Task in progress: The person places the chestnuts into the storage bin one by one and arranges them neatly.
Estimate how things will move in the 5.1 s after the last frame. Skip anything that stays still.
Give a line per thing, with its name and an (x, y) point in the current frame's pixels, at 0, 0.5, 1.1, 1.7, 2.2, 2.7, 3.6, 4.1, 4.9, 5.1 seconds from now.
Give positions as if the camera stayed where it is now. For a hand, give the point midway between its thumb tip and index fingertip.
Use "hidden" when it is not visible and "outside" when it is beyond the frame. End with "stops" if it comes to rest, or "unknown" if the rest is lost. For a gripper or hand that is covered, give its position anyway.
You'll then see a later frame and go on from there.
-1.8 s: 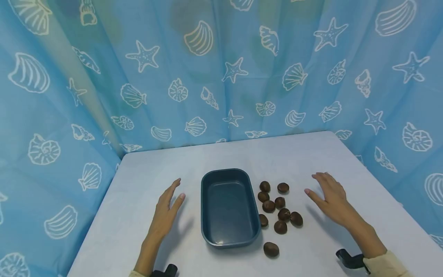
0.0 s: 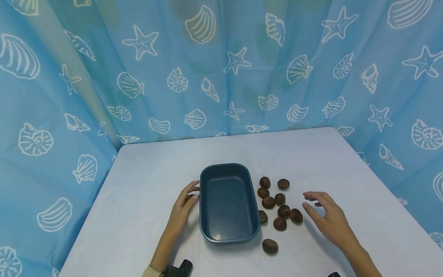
brown chestnut: (270, 246) (270, 246) (270, 246) (270, 246) (270, 246) (270, 245) (276, 237) (277, 227) (272, 210) (269, 206)
right hand: (303, 196) (299, 204) (291, 212) (283, 223) (274, 236) (271, 242) (279, 238) (280, 229) (275, 212) (272, 208)

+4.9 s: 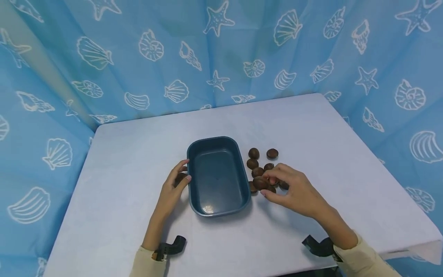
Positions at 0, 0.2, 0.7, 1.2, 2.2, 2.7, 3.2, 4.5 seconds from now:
brown chestnut: (261, 183) (258, 179) (249, 170) (242, 163) (222, 152) (213, 148) (204, 148) (201, 158)
right hand: (264, 185) (261, 181) (252, 172) (244, 165) (227, 154) (218, 149) (208, 148) (204, 160)

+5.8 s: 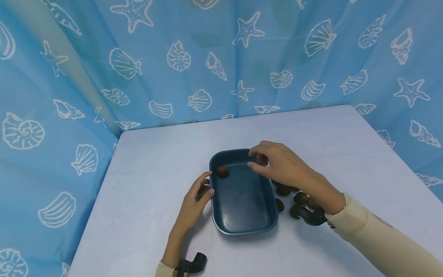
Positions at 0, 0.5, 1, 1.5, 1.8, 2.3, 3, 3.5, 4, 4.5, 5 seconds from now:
brown chestnut: (299, 169) (299, 169) (299, 169) (299, 169) (299, 169) (299, 168) (301, 167) (293, 164) (281, 163) (270, 163) (255, 163)
right hand: (251, 161) (279, 161) (300, 160) (302, 164) (303, 168) (301, 169) (303, 169) (295, 166) (284, 165) (272, 165) (259, 165)

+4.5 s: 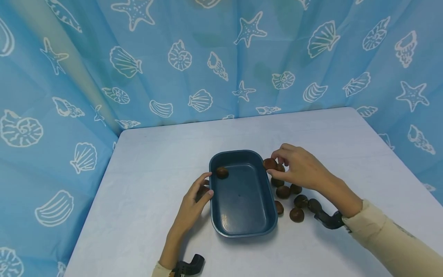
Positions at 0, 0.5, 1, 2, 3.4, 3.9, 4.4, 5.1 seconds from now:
brown chestnut: (270, 165) (256, 165) (244, 166) (235, 165) stops
right hand: (272, 167) (259, 167) (248, 168) (239, 167) (239, 170) (237, 167) (253, 161) (283, 191)

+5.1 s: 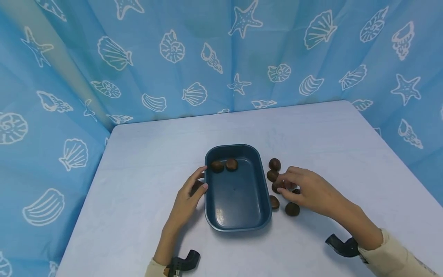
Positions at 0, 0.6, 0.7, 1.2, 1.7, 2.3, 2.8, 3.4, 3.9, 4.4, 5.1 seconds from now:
brown chestnut: (274, 202) (274, 202) (274, 202) (275, 201) (276, 202) (280, 186) (276, 176) (271, 169) (261, 166) (250, 163) (240, 160)
right hand: (279, 187) (276, 200) (276, 200) (275, 201) (277, 202) (285, 188) (281, 179) (275, 172) (264, 168) (253, 165) (244, 163)

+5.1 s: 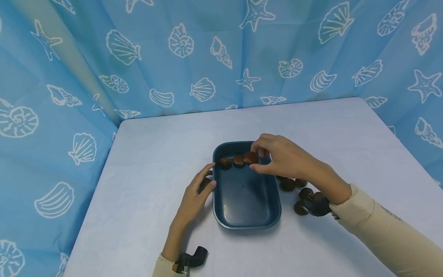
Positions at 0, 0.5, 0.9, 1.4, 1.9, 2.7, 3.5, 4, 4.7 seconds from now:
brown chestnut: (251, 158) (246, 159) (238, 159) (233, 163) (229, 169) (224, 174) stops
right hand: (254, 161) (249, 162) (242, 161) (236, 165) (231, 171) (227, 174) (234, 166) (264, 169) (306, 184)

